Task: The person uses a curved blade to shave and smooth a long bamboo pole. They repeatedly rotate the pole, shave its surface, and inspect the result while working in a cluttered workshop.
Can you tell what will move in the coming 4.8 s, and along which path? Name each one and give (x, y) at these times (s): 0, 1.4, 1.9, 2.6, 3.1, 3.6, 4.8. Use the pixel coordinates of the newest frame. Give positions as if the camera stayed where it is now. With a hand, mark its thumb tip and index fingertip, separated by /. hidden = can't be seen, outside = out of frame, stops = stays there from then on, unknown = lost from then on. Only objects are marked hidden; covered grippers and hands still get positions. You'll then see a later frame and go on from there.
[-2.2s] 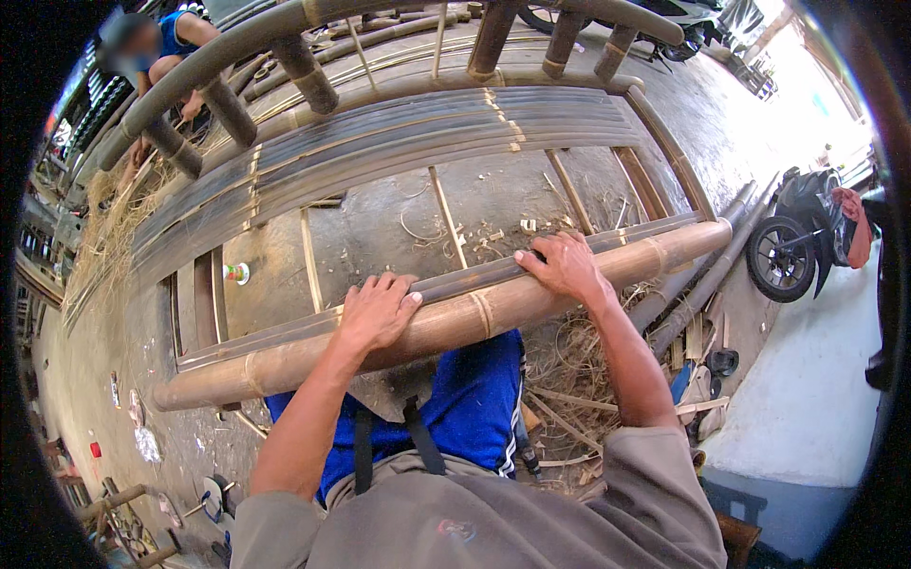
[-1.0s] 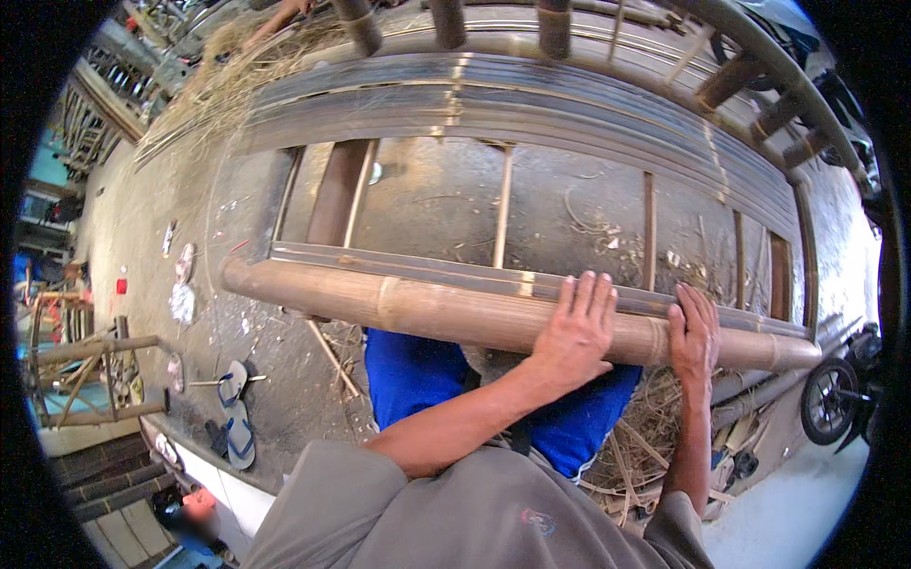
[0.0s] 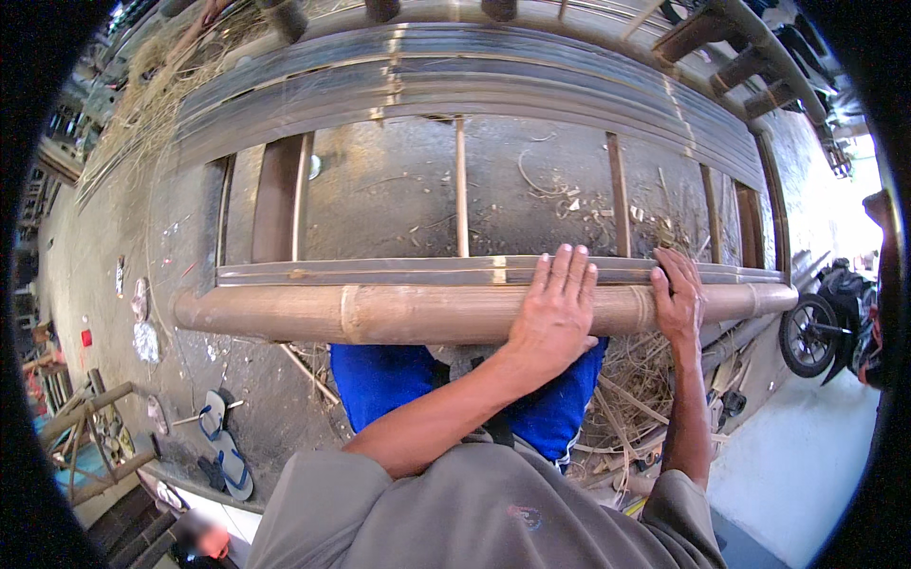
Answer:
long bamboo slat: (515, 276) (594, 273) (516, 273) (518, 272) (513, 268) (508, 262) (602, 287)
thin bamboo slat: (515, 262) (599, 260) (515, 259) (517, 255) (514, 248) (508, 234) (756, 379)
left hand: (593, 340)/(590, 266) (541, 343)/(533, 274) (588, 339)/(606, 285) (586, 335)/(601, 283) (588, 336)/(599, 282) (567, 281)/(533, 257) (570, 308)/(524, 291)
right hand: (659, 271)/(662, 251) (667, 276)/(666, 278) (677, 277)/(671, 272) (677, 275)/(672, 271) (669, 271)/(667, 269) (667, 244)/(672, 264) (698, 283)/(693, 299)

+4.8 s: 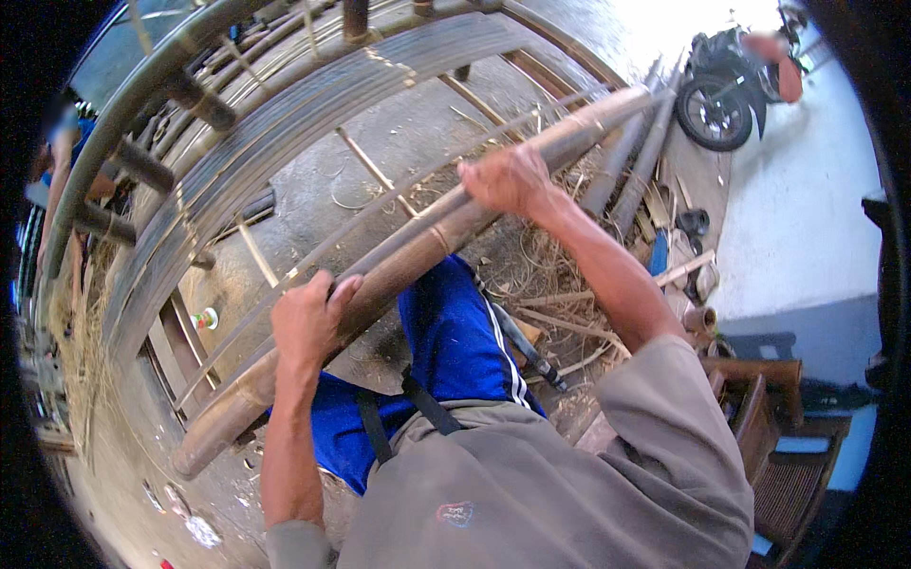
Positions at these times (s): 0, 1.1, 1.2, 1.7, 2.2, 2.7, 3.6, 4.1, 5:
long bamboo slat: (399, 238) outside outside (508, 157) (534, 266) (499, 272) (529, 272) (502, 271) (506, 290)
long knife with dark handle: (524, 346) (531, 321) (547, 320) (521, 231) (488, 253) (479, 248) (511, 272) (507, 278) (484, 247)
left hand: (368, 274)/(333, 290) outside outside/(609, 1) (515, 122)/(509, 174) (562, 211)/(533, 264) (525, 210)/(506, 259) (552, 219)/(532, 265) (523, 211)/(504, 262) (530, 251)/(509, 284)
right hand: (475, 162)/(497, 175) (535, 369)/(535, 373) (545, 362)/(545, 366) (532, 294)/(534, 293) (516, 318)/(518, 323) (504, 319)/(509, 322) (515, 326)/(519, 329) (517, 319)/(521, 324) (515, 317)/(520, 322)

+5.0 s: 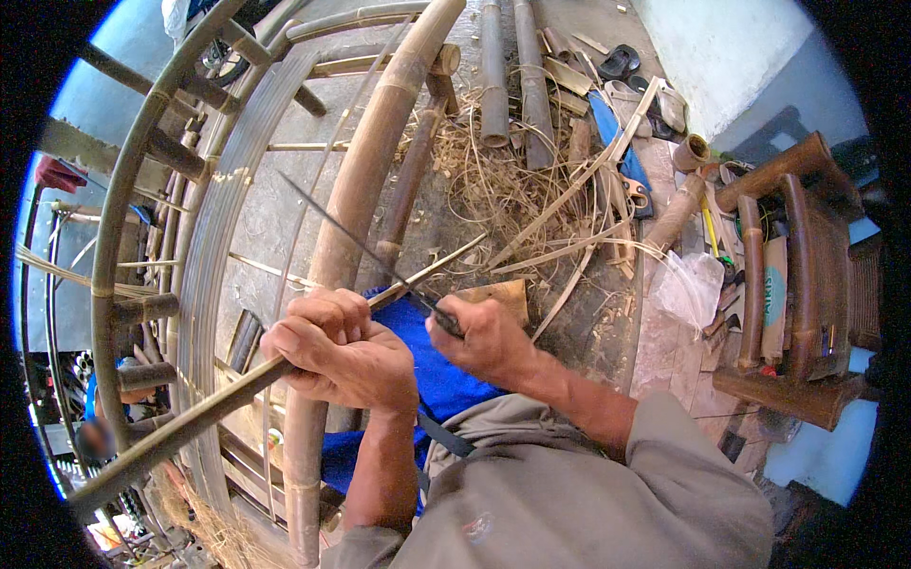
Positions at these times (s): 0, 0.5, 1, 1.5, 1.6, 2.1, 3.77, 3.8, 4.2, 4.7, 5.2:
long bamboo slat: (292, 358) (277, 362) (285, 364) (285, 360) (281, 361) (274, 350) (275, 356) (272, 357) (260, 352) (216, 356) (238, 331)
long knife with dark handle: (382, 265) (361, 276) (389, 266) (397, 261) (432, 250) (459, 256) (466, 262) (478, 268) (477, 247) (483, 270) (419, 274)
left hand: (276, 320)/(310, 341) (259, 320)/(302, 340) (268, 329)/(305, 345) (266, 320)/(303, 344) (264, 319)/(303, 341) (255, 313)/(305, 334) (269, 314)/(300, 342) (270, 313)/(299, 340) (251, 301)/(287, 333) (127, 336)/(190, 381) (198, 296)/(260, 322)
right hand: (435, 313)/(449, 311) (425, 336)/(438, 330) (444, 312)/(457, 310) (450, 308)/(461, 306) (454, 302)/(466, 299) (482, 292)/(492, 293) (482, 296)/(494, 292) (487, 291)/(500, 290) (498, 292)/(510, 289) (511, 302)/(514, 295) (457, 322)/(469, 317)

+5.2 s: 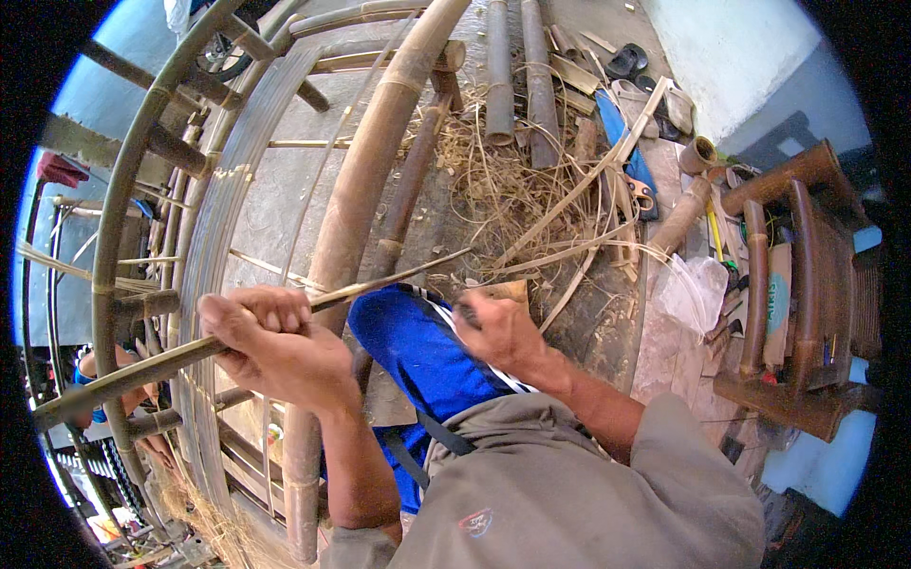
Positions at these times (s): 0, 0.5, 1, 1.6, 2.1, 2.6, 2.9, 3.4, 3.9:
long bamboo slat: (235, 337) (253, 344) (263, 351) (248, 343) (260, 352) (243, 355) (224, 370) (251, 335) (233, 403)
long knife with dark handle: (420, 275) (386, 276) (381, 279) (458, 267) (430, 285) (427, 286) (457, 283) (491, 298) (519, 296)
left hand: (194, 303)/(257, 328) (216, 319)/(274, 327) (223, 326)/(282, 344) (214, 310)/(271, 334) (223, 324)/(276, 352) (202, 324)/(257, 351) (132, 350)/(199, 385) (191, 306)/(247, 343) (99, 405)/(149, 436)
right hand: (457, 324)/(470, 319) (432, 325)/(441, 320) (432, 323)/(443, 323) (475, 301)/(480, 301) (455, 323)/(468, 322) (459, 319)/(467, 315) (497, 325)/(511, 322) (509, 330)/(520, 326) (534, 312)/(545, 312)

